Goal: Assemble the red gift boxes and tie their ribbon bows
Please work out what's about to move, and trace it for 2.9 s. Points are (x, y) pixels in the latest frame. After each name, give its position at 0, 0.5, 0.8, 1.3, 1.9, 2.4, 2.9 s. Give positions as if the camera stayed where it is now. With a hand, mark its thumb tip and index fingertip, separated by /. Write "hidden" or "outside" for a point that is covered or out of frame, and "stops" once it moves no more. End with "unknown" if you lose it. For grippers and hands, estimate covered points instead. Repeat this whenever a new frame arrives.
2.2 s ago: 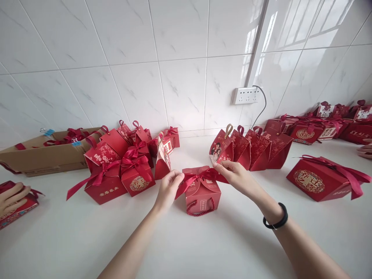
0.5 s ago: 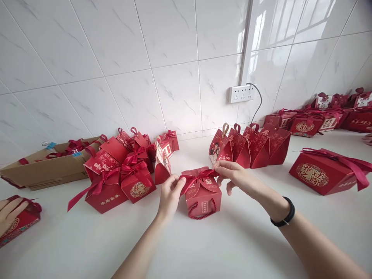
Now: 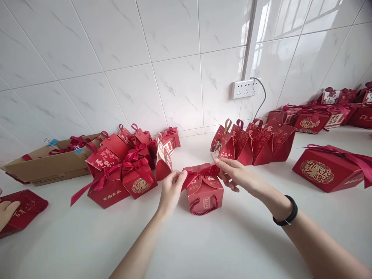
left hand: (186, 171)/(177, 184) (187, 172)/(178, 186) (186, 172)/(178, 185) (185, 174)/(177, 185) (178, 173)/(175, 186) (178, 175)/(174, 188) (187, 175)/(185, 183)
right hand: (212, 159)/(219, 173) (214, 160)/(225, 178) (211, 167)/(217, 172) (215, 169)/(217, 166) (211, 165)/(218, 164) (210, 167)/(215, 169) (215, 200)/(208, 154)

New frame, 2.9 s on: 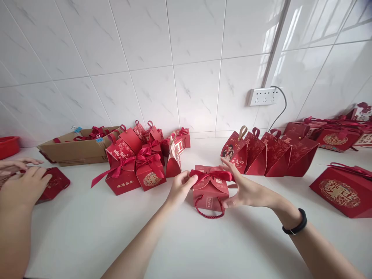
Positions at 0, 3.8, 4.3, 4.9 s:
left hand: (197, 175)/(194, 182) (193, 183)/(195, 191) (199, 187)/(198, 194) (63, 167)/(65, 183)

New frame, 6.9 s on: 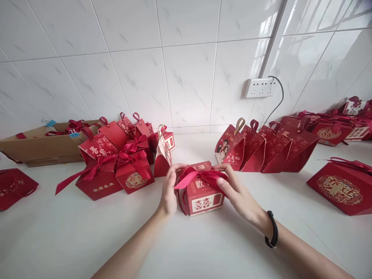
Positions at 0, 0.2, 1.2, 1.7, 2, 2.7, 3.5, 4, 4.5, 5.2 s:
red gift box with white double-happiness label and bow: (201, 190) (204, 192) (207, 196) (201, 196) stops
left hand: (176, 168)/(186, 166) (189, 175)/(191, 170) (191, 178)/(183, 187) (194, 178)/(183, 188) (194, 177)/(182, 187) (179, 170)/(174, 178) (196, 174)/(189, 173) (190, 177)/(184, 175) (185, 175)/(183, 175) (177, 169)/(181, 168)
right hand: (217, 175)/(213, 169) (220, 167)/(220, 177) (226, 166)/(226, 184) (195, 214)/(194, 189) (201, 206)/(192, 202) (214, 207)/(203, 204) (226, 183)/(216, 179) (213, 191)/(206, 188) (213, 191)/(207, 190) (228, 166)/(228, 179)

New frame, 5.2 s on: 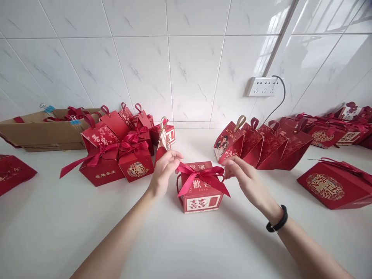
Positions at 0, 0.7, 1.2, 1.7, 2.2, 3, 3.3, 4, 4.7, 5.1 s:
red gift box with white double-happiness label and bow: (201, 188) (201, 196) (199, 199) (200, 195) (201, 193) (199, 193) (200, 193) (201, 191) stops
left hand: (178, 161)/(182, 161) (182, 169)/(181, 167) (190, 190)/(178, 209) (181, 198)/(173, 213) (177, 205)/(169, 217) (187, 163)/(181, 168) (186, 167)/(178, 177) (188, 175)/(182, 178) (200, 181)/(201, 182) (202, 193)/(206, 194)
right hand: (227, 160)/(225, 172) (222, 166)/(230, 184) (219, 189)/(230, 203) (222, 192)/(236, 203) (223, 190)/(237, 202) (215, 175)/(217, 181) (215, 170)/(221, 183) (219, 168)/(223, 178) (206, 191)/(200, 174) (207, 193)/(200, 175)

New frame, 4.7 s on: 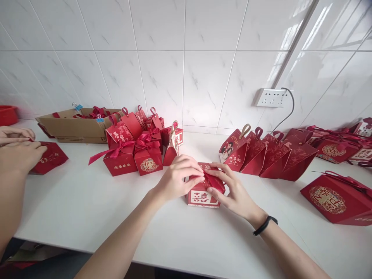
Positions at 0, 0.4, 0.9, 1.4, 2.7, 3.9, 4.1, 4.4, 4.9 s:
red gift box with white double-happiness label and bow: (204, 187) (206, 187) (206, 185) (206, 187) (204, 185) (201, 174) (200, 174) (201, 174) (204, 168)
left hand: (204, 177)/(205, 178) (205, 187)/(208, 189) (204, 180)/(209, 179) (206, 185)/(211, 177) (192, 164)/(196, 153) (187, 154)/(190, 161) (190, 155)/(191, 158) (200, 171)/(197, 159) (198, 183)/(194, 149)
right hand: (208, 187)/(204, 172) (209, 189)/(204, 173) (212, 191)/(214, 185) (216, 187)/(218, 192) (220, 166)/(222, 172) (210, 193)/(217, 154) (208, 188)/(216, 153) (208, 189)/(214, 154) (214, 184)/(221, 151)

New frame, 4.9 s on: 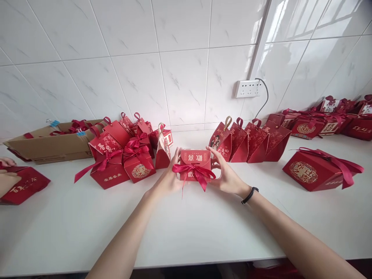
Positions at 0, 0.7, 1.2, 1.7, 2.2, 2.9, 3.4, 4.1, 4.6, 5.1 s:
red gift box with white double-happiness label and bow: (195, 166) (194, 171) (194, 171) (194, 169) (194, 170) (195, 170) (197, 169) (209, 159) (210, 163) (212, 160)
left hand: (191, 181)/(183, 149) (189, 182)/(181, 152) (190, 184)/(183, 152) (188, 181)/(180, 150) (188, 180)/(181, 150) (188, 182)/(182, 152) (185, 177)/(181, 153) (180, 164)/(180, 166) (167, 151)/(168, 157) (162, 150)/(162, 157)
right hand: (206, 179)/(207, 147) (206, 182)/(205, 151) (207, 184)/(206, 151) (208, 182)/(206, 150) (207, 182)/(206, 151) (206, 182)/(206, 150) (208, 176)/(205, 149) (222, 150)/(214, 160) (224, 150)/(216, 162) (225, 148)/(219, 159)

